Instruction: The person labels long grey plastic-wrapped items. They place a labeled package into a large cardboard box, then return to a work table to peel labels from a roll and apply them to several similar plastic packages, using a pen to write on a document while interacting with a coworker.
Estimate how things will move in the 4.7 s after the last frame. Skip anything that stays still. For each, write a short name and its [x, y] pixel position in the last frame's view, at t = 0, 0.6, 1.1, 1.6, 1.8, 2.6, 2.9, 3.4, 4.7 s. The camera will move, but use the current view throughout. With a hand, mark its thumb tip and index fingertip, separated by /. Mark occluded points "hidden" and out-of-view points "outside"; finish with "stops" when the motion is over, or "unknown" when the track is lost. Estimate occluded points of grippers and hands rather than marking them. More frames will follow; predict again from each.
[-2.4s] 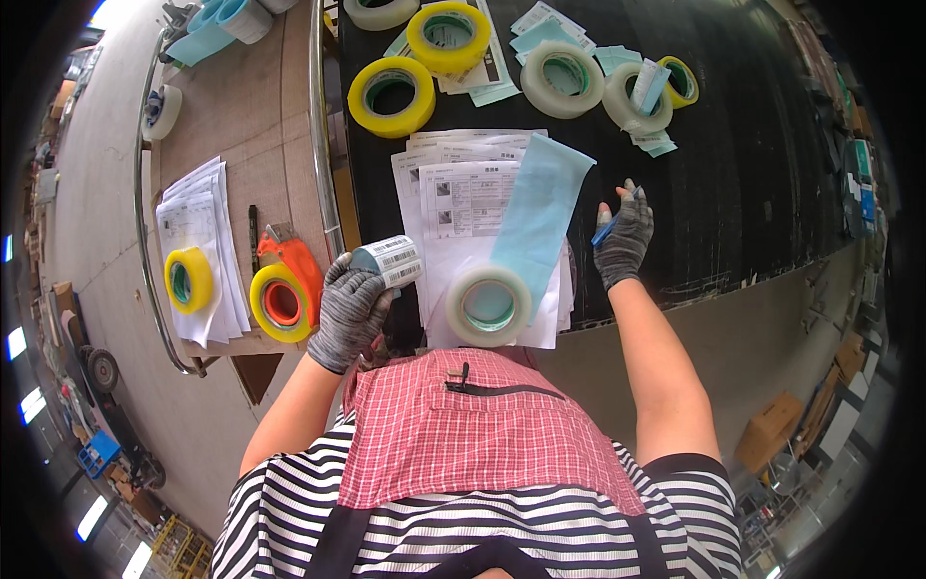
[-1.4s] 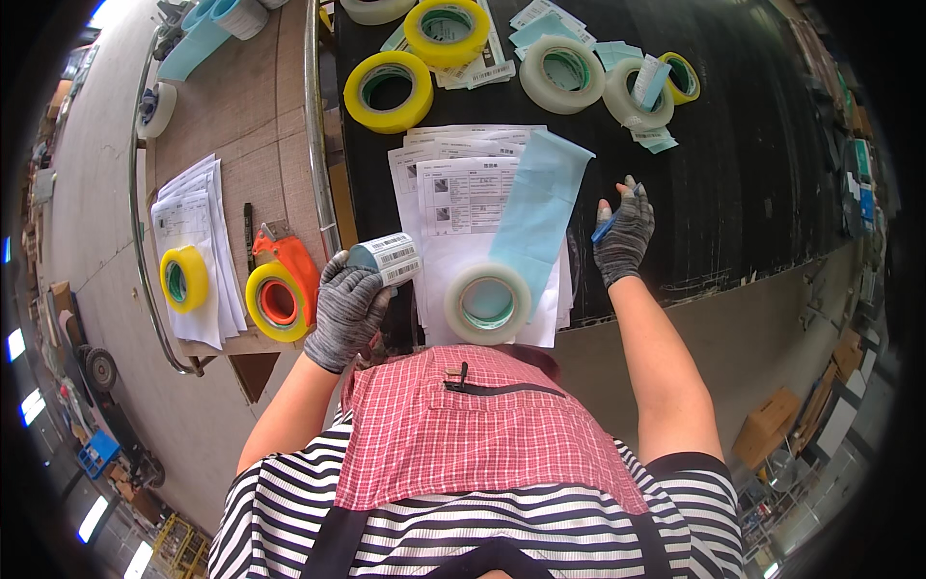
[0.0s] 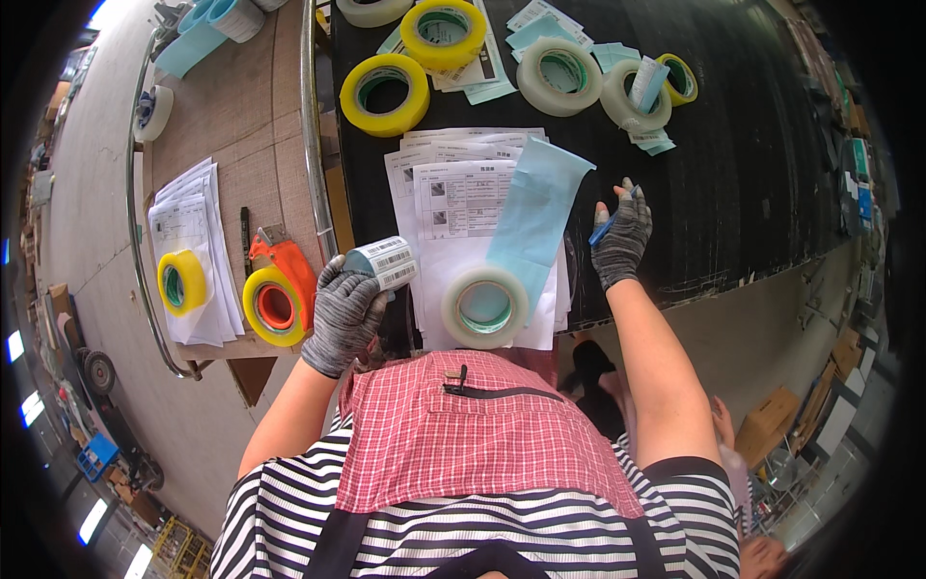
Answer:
blue pen: [599, 232] [600, 232] [563, 315] [549, 347] stops
light blue label backing paper: [537, 219] [537, 219] [506, 256] [503, 287] stops
left hand: [385, 296]/[381, 286] [382, 295]/[381, 286] [379, 295]/[376, 287] [377, 294]/[375, 286] [378, 293]/[377, 285] [379, 294]/[376, 287] [381, 294]/[378, 285] [379, 292]/[377, 283] [395, 279]/[402, 269]
right hand: [602, 206]/[617, 189] [602, 203]/[619, 187] [540, 287]/[552, 268] [525, 333]/[529, 309] [524, 332]/[527, 317] [525, 335]/[523, 317] [526, 337]/[526, 318] [520, 331]/[522, 317] [521, 328]/[521, 315]

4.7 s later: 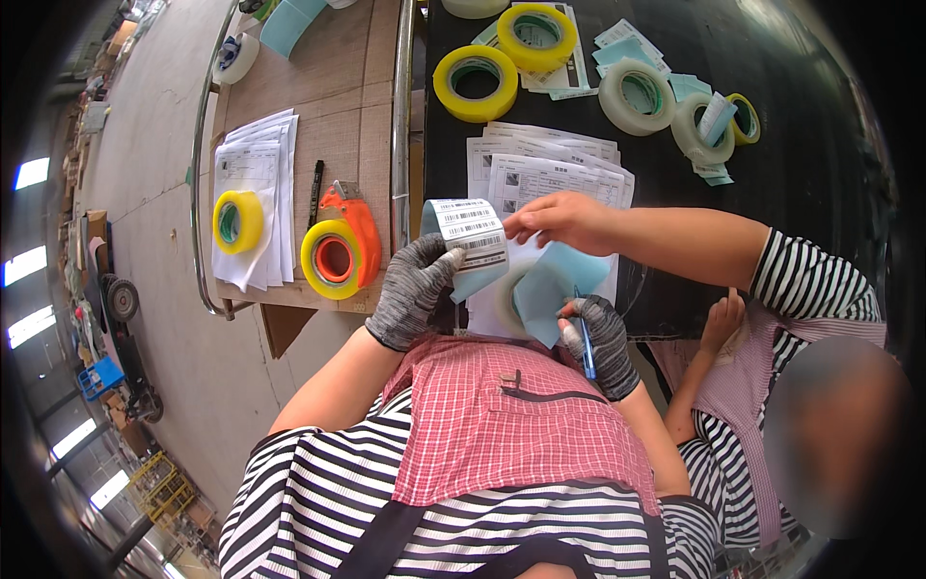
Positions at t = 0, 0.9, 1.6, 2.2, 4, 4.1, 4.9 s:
strip of white barcode labels: [469, 236] [481, 233] [480, 224] [481, 226] [487, 233] stops
blue pen: [586, 345] [585, 345] [581, 344] [582, 345] [556, 253] stops
light blue label backing paper: [554, 287] [555, 294] [551, 291] [548, 294] [544, 261] stops
left hand: [459, 254]/[466, 247] [478, 258]/[482, 244] [489, 265]/[492, 250] [495, 269]/[497, 255] [499, 274]/[504, 257] stops
right hand: [565, 325]/[567, 313] [563, 324]/[567, 312] [559, 323]/[564, 315] [561, 323]/[564, 315] [549, 230]/[543, 205] stops

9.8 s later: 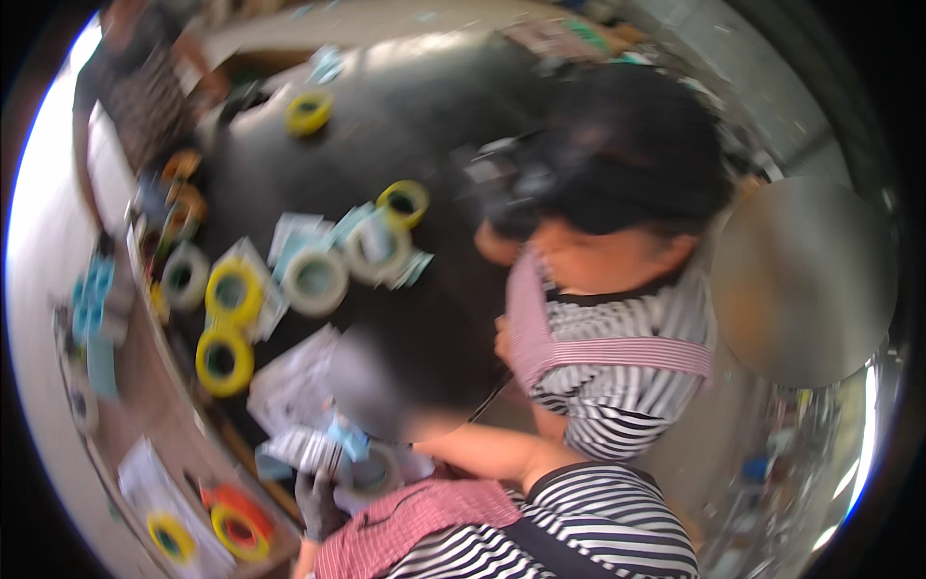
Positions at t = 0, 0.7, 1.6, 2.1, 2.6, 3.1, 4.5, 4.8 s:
strip of white barcode labels: [304, 450] [293, 439] [305, 444] [298, 442] [298, 442] [283, 464] [293, 470] [292, 470]
blue pen: hidden hidden [381, 403] [404, 433] [404, 444] [426, 464] [411, 483] [412, 482]
light blue label backing paper: [347, 439] [366, 447] [344, 435] [338, 452] [340, 470] [362, 481] [369, 471] [371, 470]
left hand: [325, 468]/[325, 455] [310, 451]/[313, 442] [331, 462]/[329, 448] [334, 464]/[330, 449] [330, 464]/[325, 446] [293, 482]/[287, 461] stops
right hand: [341, 417]/[326, 404] [366, 415]/[354, 397] [369, 397]/[357, 375] [384, 441]/[372, 415] [389, 442]/[375, 431] [401, 473]/[391, 458] [398, 484]/[380, 450] [398, 483]/[382, 451]

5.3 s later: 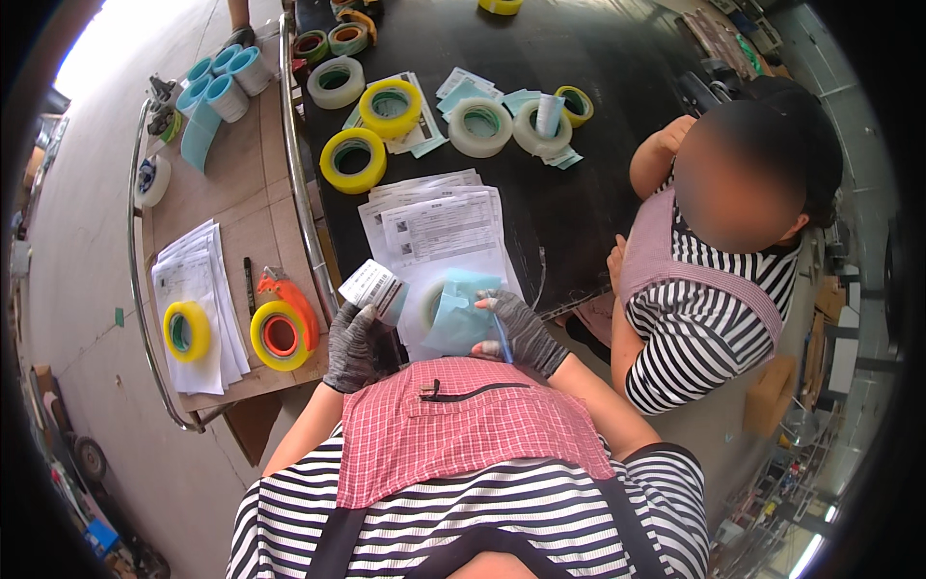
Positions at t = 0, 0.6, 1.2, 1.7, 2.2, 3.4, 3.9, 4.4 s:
strip of white barcode labels: [373, 288] [376, 291] [392, 291] [418, 293] [412, 294] [413, 291] [413, 290] [411, 281]
blue pen: [502, 337] [498, 332] [501, 335] [529, 327] hidden [475, 291] [449, 258] [468, 269]
left hand: [371, 308]/[372, 287] [376, 309]/[374, 288] [397, 315]/[403, 296] [421, 325]/[426, 308] [418, 326]/[425, 309] [418, 321]/[422, 306] stops
right hand: [476, 350]/[479, 307] [476, 329]/[478, 302] [478, 326]/[480, 303] [527, 319]/[522, 297] [544, 372]/[546, 366] [463, 289]/[464, 273] [450, 246]/[440, 236] [460, 263]/[459, 250]

